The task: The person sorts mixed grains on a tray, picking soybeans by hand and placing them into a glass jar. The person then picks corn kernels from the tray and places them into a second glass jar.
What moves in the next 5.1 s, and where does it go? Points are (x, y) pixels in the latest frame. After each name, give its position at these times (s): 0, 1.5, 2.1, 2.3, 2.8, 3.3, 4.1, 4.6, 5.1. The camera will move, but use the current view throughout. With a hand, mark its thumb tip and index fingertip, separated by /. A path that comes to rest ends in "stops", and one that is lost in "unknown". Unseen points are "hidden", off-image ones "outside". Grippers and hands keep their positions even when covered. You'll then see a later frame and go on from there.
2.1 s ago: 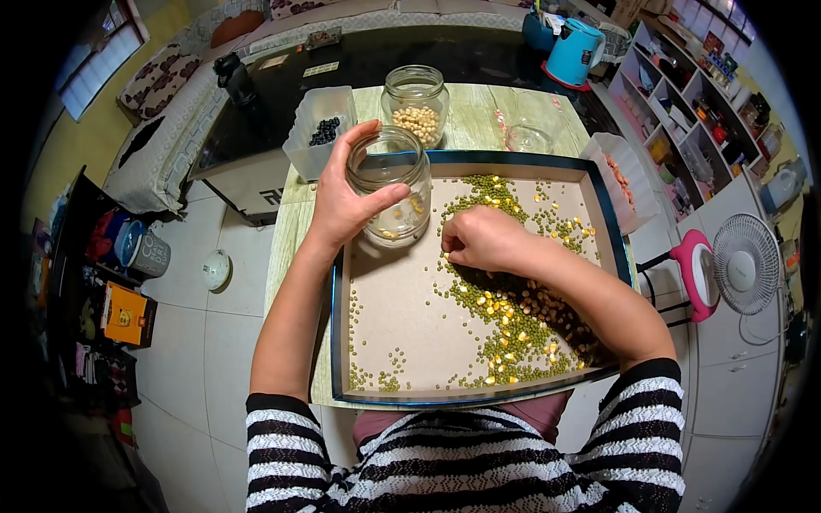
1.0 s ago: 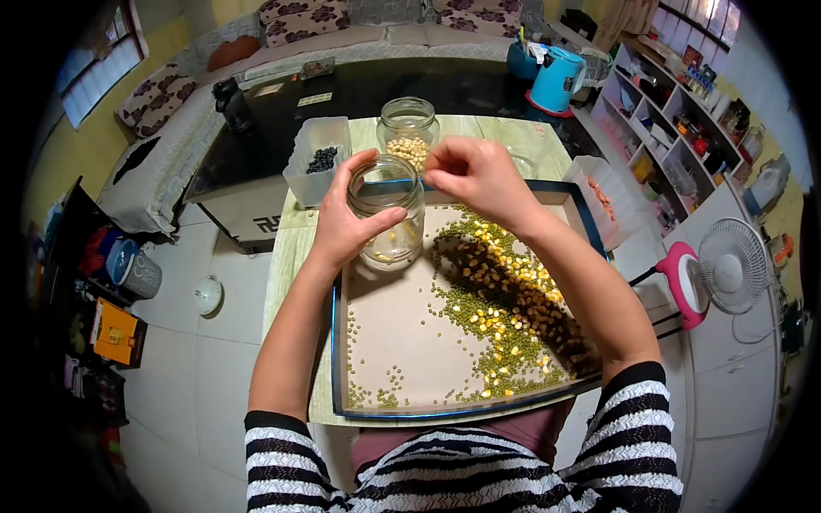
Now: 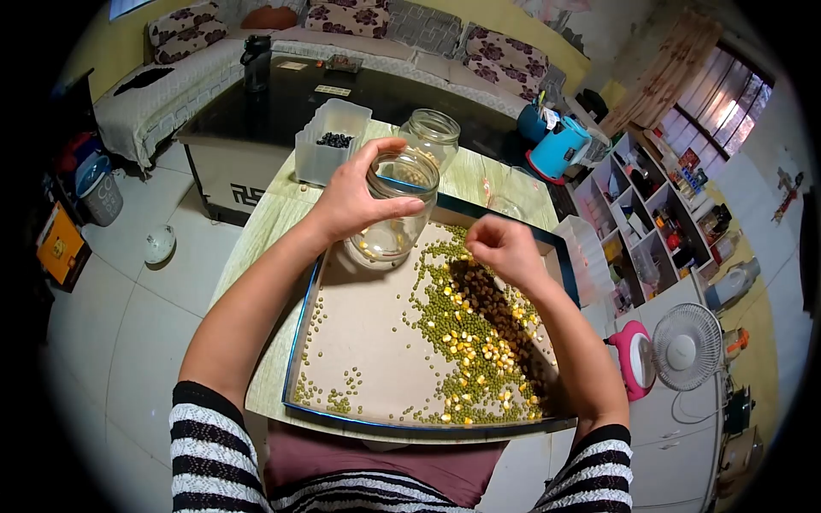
right hand: (468, 246)/(468, 240) (452, 273)/(452, 268) (452, 162)/(445, 154) (457, 209)/(454, 202) (456, 289)/(449, 279) (472, 221)/(465, 216) (455, 286)/(451, 277) (466, 238)/(466, 236) (444, 189)/(445, 183)

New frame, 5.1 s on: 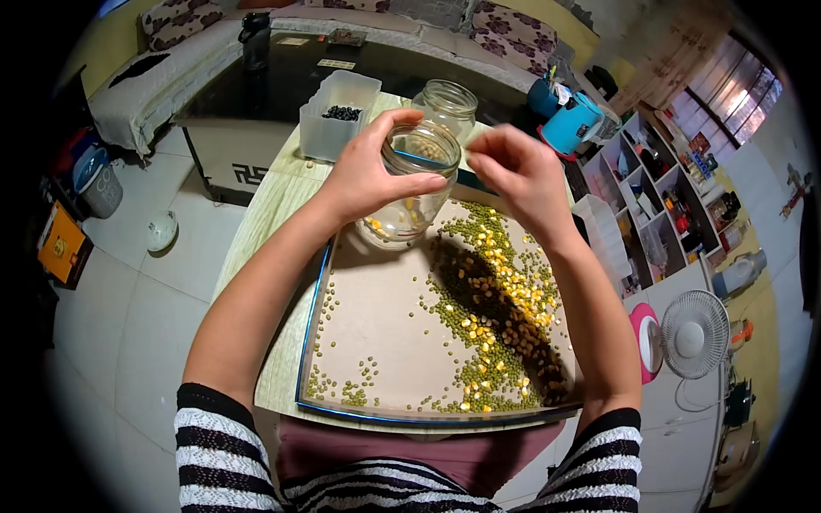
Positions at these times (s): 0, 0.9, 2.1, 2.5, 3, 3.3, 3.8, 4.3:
yellow corn kernel: (462, 273) (461, 249) hidden hidden hidden hidden hidden hidden
right hand: (467, 165)/(468, 159) (470, 250)/(468, 242) (465, 264)/(464, 259) (453, 135)/(454, 127) (479, 262)/(477, 254) (474, 262)/(472, 254) (472, 215)/(468, 214) (473, 156)/(470, 145)

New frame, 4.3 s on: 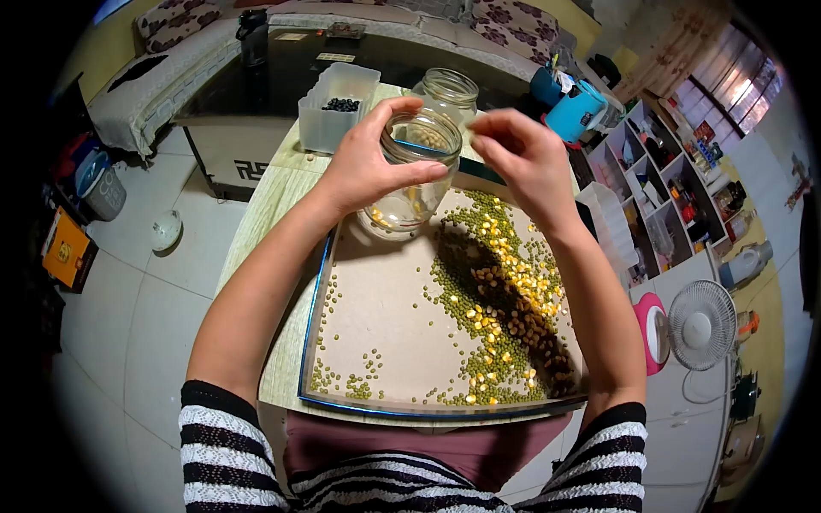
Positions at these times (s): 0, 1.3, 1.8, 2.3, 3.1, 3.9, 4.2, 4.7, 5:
right hand: (474, 143)/(470, 132) (452, 123)/(452, 115) (480, 273)/(477, 262) (482, 266)/(475, 258) (489, 208)/(489, 205) (465, 271)/(461, 256) (463, 276)/(457, 260) (472, 280)/(463, 265) (477, 269)/(464, 259)

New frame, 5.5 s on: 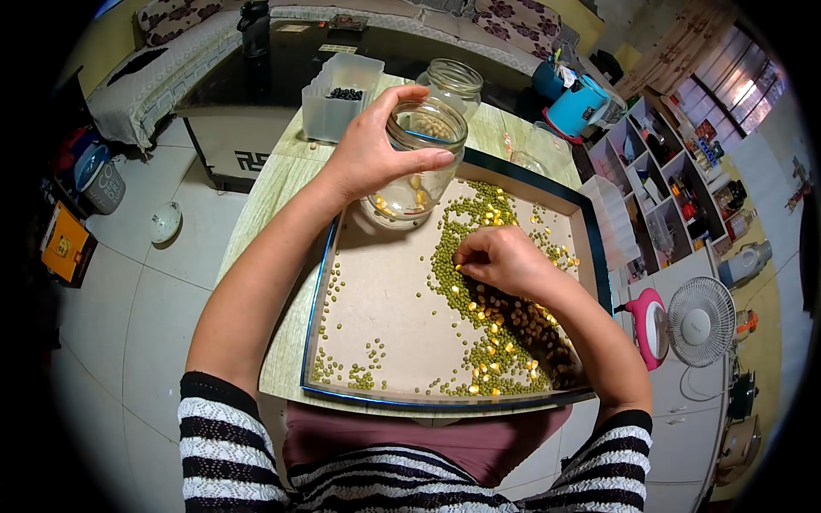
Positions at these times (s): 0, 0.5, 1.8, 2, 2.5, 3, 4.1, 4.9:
yellow corn kernel: (458, 267) (473, 125) hidden hidden hidden hidden hidden hidden
yellow corn kernel: hidden hidden (482, 277) (481, 276) (477, 270) (444, 111) hidden hidden
right hand: (468, 268)/(461, 258) (479, 135)/(477, 124) (500, 263)/(494, 255) (490, 282)/(482, 266) (485, 269)/(483, 262) (450, 110)/(450, 105) (479, 278)/(477, 266) (478, 290)/(472, 278)

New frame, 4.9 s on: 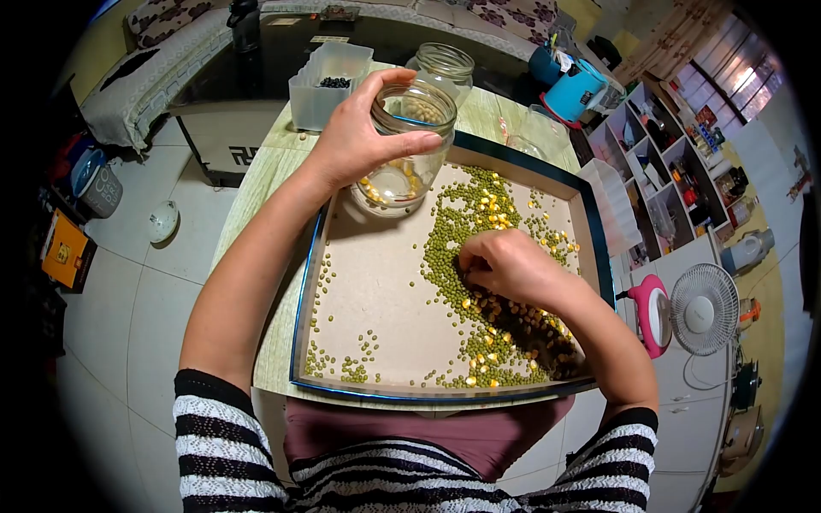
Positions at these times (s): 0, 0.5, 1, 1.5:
right hand: (473, 278)/(467, 266) (480, 272)/(476, 260) (476, 276)/(471, 267) (488, 208)/(489, 202)

